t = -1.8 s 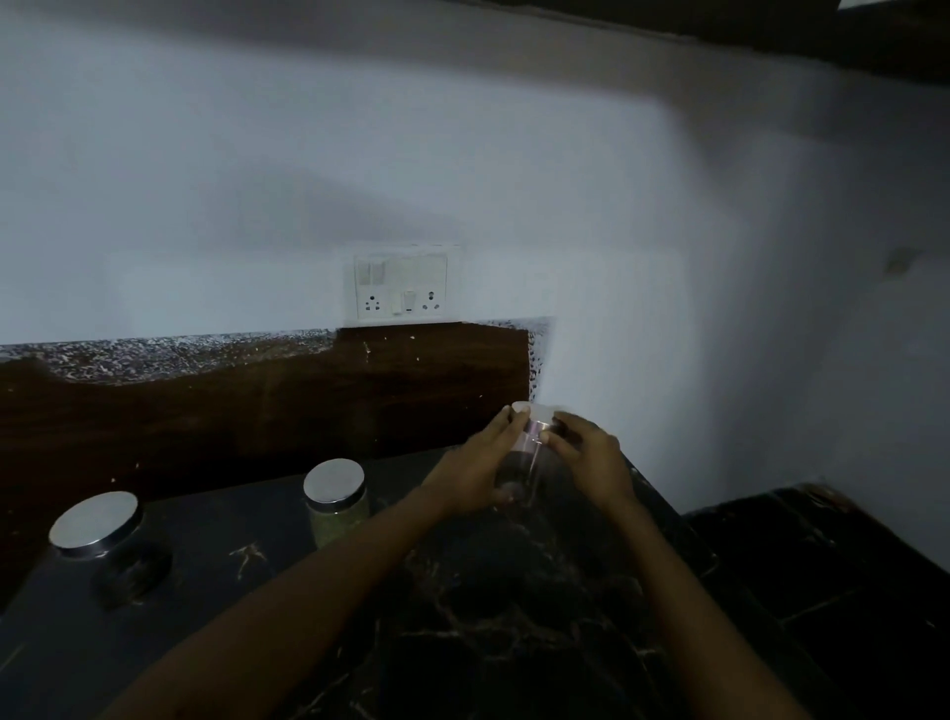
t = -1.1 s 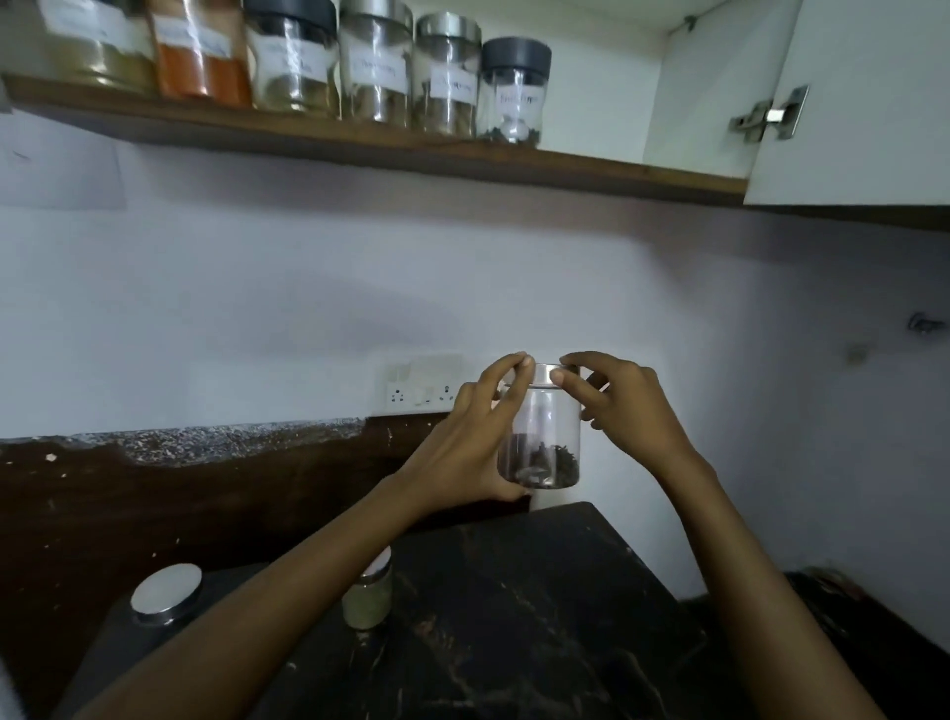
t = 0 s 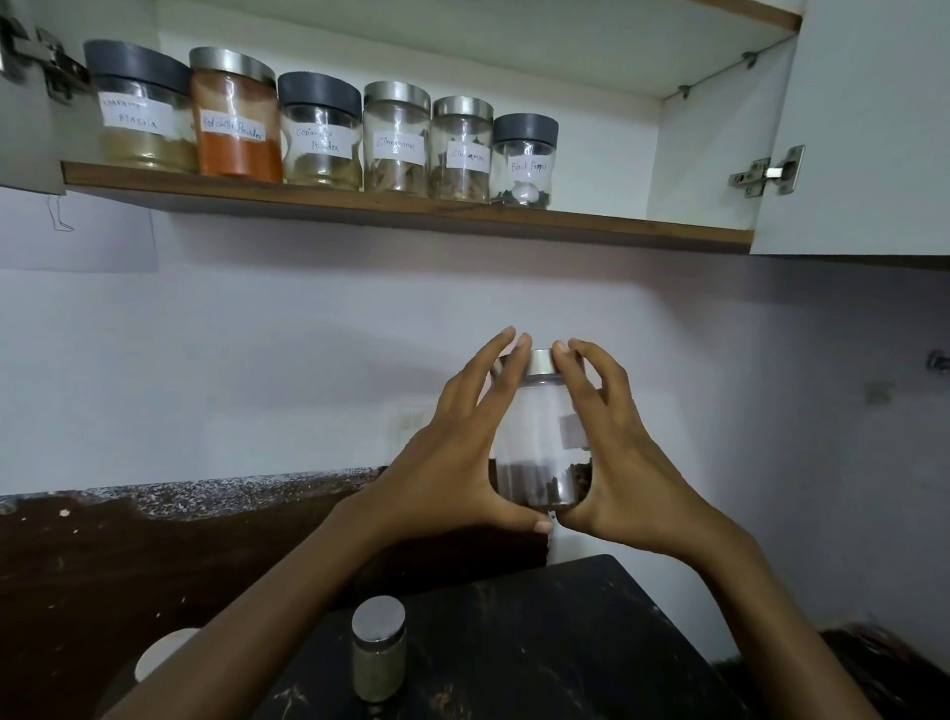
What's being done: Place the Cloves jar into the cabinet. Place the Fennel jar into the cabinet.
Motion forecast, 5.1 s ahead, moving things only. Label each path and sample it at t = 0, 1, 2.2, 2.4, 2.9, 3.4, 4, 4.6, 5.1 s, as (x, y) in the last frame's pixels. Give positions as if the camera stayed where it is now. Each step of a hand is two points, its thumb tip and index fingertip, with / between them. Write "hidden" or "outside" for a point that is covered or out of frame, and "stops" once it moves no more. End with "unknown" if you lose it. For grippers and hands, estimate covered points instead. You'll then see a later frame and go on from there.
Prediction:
Cloves jar with steel lid: (542, 430) (539, 426) (546, 403) (559, 373) (613, 186) (599, 160) (583, 167) stops
left hand: (564, 526)/(531, 334) (532, 518)/(503, 341) (537, 487)/(530, 308) (538, 453)/(538, 273) (591, 252)/(607, 96) (586, 209)/(597, 91) (576, 198)/(587, 107) (573, 241)/(587, 179) (441, 437)/(450, 399)
right hand: (528, 504)/(561, 341) (529, 523)/(577, 346) (546, 496)/(601, 314) (559, 459)/(614, 286) (610, 262)/(658, 108) (604, 218)/(633, 100) (587, 203)/(612, 123) (582, 249)/(615, 174) (489, 446)/(504, 383)

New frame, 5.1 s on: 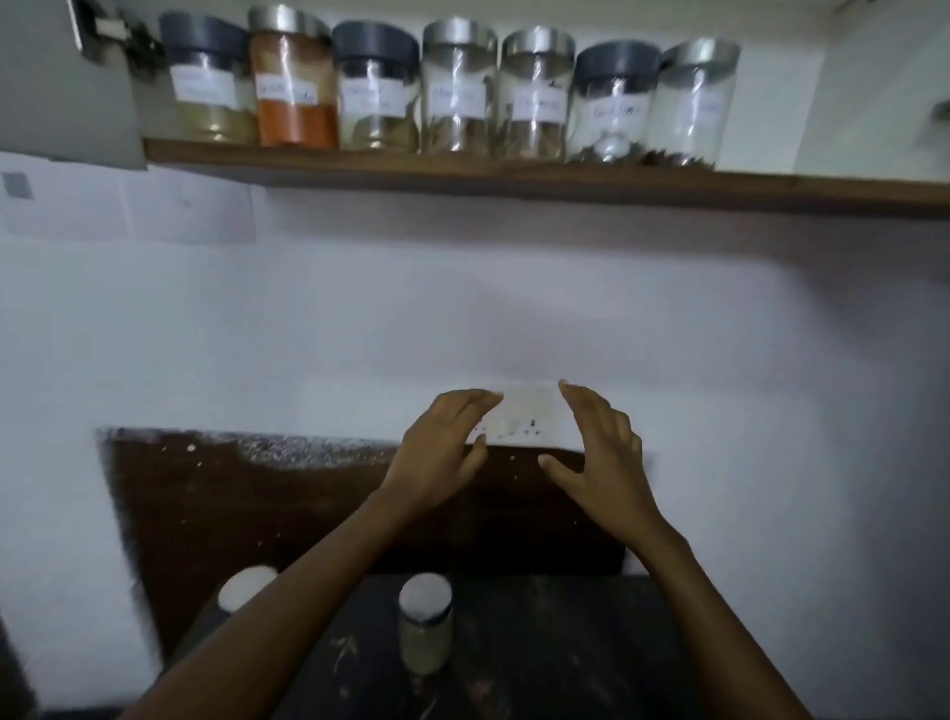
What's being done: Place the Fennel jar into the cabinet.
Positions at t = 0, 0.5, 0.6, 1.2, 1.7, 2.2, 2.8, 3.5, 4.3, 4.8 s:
Fennel jar with steel lid: (426, 624) (426, 624) (426, 624) (408, 638) (413, 557) (373, 464) (382, 460) (402, 454) (401, 455) (375, 465)
left hand: (483, 433)/(498, 392) (376, 610)/(402, 561) (372, 625)/(399, 573) (396, 651)/(414, 589) (424, 608)/(430, 500) (413, 531)/(393, 371) (433, 550)/(372, 340) (429, 551)/(383, 338) (422, 569)/(382, 345) (408, 562)/(371, 344)
right hand: (534, 450)/(560, 379) (441, 633)/(452, 564) (435, 647)/(446, 581) (428, 633)/(448, 593) (446, 534)/(467, 498) (429, 392)/(439, 363) (425, 487)/(475, 366) (450, 572)/(479, 389) (442, 575)/(471, 386) (426, 609)/(477, 369)

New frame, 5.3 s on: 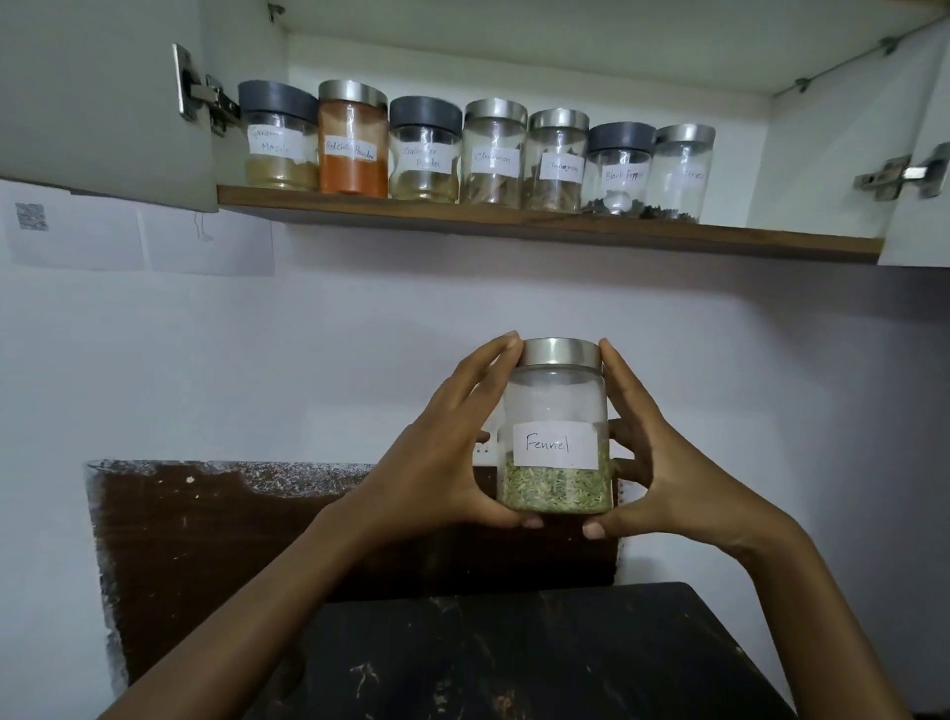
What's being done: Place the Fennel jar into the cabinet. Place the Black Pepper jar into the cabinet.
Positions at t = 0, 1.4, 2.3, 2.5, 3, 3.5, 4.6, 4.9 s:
Fennel jar with steel lid: (557, 426) (754, 175) (735, 173) stops
Black Pepper jar with steel lid: (261, 634) (261, 634) (261, 634) (261, 634) (261, 634) (205, 622) (447, 413) (520, 380)
left hand: (548, 519)/(521, 332) (738, 216)/(736, 156) (632, 335)/(632, 315) (520, 420)/(522, 404) (254, 600)/(267, 574) (265, 650)/(265, 600) (464, 493)/(446, 362) (502, 469)/(474, 330)
right hand: (578, 529)/(604, 347) (757, 220)/(779, 137) (641, 343)/(643, 315) (537, 429)/(539, 398) (319, 610)/(327, 563) (273, 646)/(297, 595) (476, 383)/(471, 383) (560, 361)/(548, 335)

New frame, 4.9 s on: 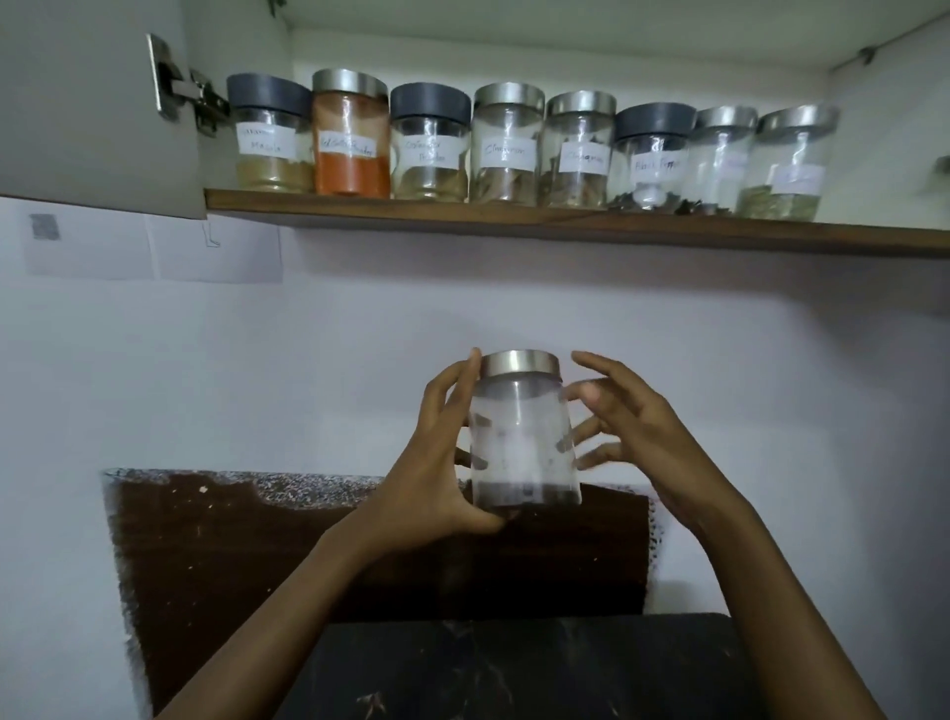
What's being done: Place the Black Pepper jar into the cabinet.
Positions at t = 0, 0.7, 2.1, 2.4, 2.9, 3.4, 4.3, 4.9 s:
Black Pepper jar with steel lid: (522, 430) (557, 443) (560, 454) (588, 441) (685, 385) (943, 175) (886, 166) (877, 167)
left hand: (512, 513)/(478, 350) (569, 522)/(523, 358) (559, 553)/(528, 359) (572, 541)/(542, 349) (654, 481)/(650, 282) (853, 272)/(942, 70) (851, 216)/(880, 91) (834, 202)/(858, 115)
right hand: (579, 389)/(567, 353) (588, 424)/(587, 371) (568, 555)/(595, 370) (604, 542)/(630, 350) (697, 490)/(737, 292) (917, 270)/outside (890, 230)/(933, 97) (848, 218)/(920, 105)

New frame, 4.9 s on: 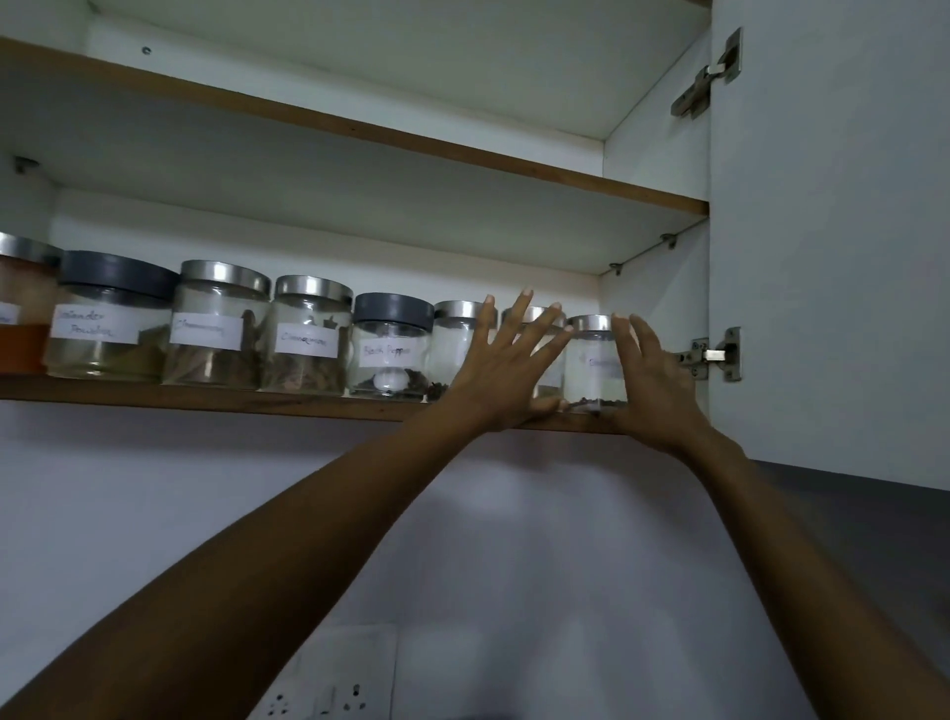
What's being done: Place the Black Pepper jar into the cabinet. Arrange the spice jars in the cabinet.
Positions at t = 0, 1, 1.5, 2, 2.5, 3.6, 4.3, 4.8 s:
Garam Masala jar with grey lid: outside outside outside outside outside (5, 328) outside outside
Red Chilli Powder jar with steel lid: (21, 303) (21, 303) outside (19, 316) (76, 334) (95, 342) (95, 351) (95, 351)
left hand: (563, 395)/(567, 318) outside outside outside outside (15, 313)/(29, 297) outside outside/(41, 201)
right hand: (583, 410)/(615, 314) outside outside outside (63, 308)/(60, 266) (95, 335)/(98, 285) outside/(15, 263) (82, 248)/(118, 205)

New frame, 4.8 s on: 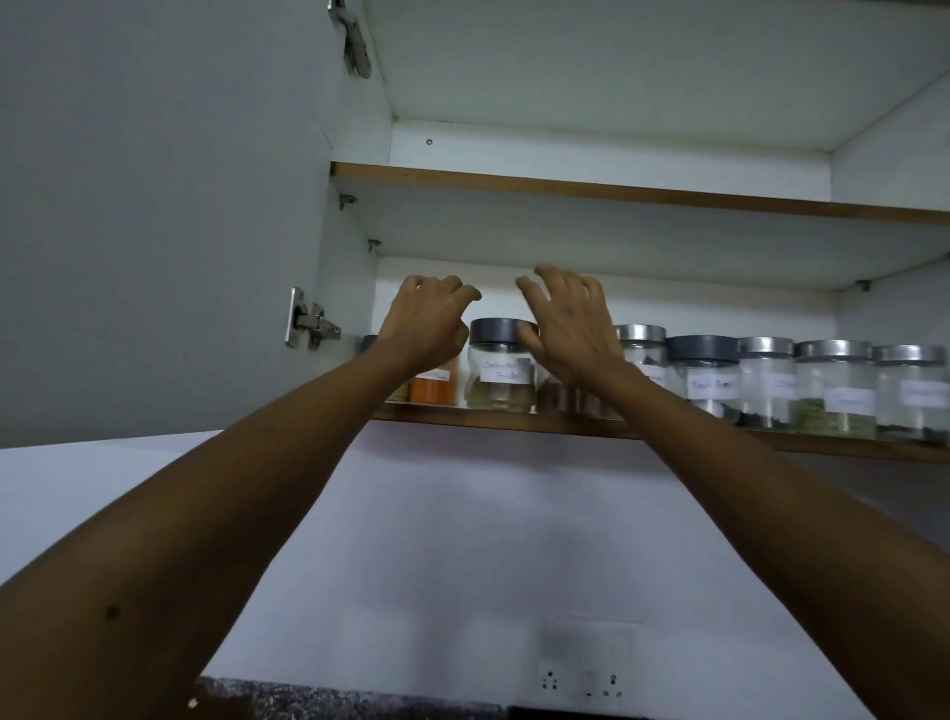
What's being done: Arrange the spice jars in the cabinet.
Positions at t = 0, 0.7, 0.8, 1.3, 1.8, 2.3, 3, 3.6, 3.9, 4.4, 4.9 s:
Coriander Powder jar with grey lid: (502, 365) (511, 366) (511, 367) (506, 366) (489, 369) stops
Cinnamon jar with steel lid: (561, 386) (571, 367) (571, 367) (565, 367) (542, 370) (531, 377) stops
left hand: (460, 313)/(475, 284) (505, 394)/(508, 302) (504, 394)/(508, 303) (494, 395)/(506, 311) (484, 396)/(492, 323) (475, 399)/(483, 342) (485, 395)/(483, 335) (492, 343)/(492, 322) (509, 331)/(515, 314) (661, 367)/(660, 295) (632, 405)/(644, 319)
right hand: (521, 319)/(528, 283) (586, 404)/(588, 308) (584, 402)/(587, 308) (574, 396)/(579, 328) (548, 395)/(557, 332) (533, 391)/(528, 333) (535, 369)/(525, 335) (533, 351)/(533, 342) (593, 329)/(603, 312) (705, 384)/(711, 317) (709, 405)/(713, 351)

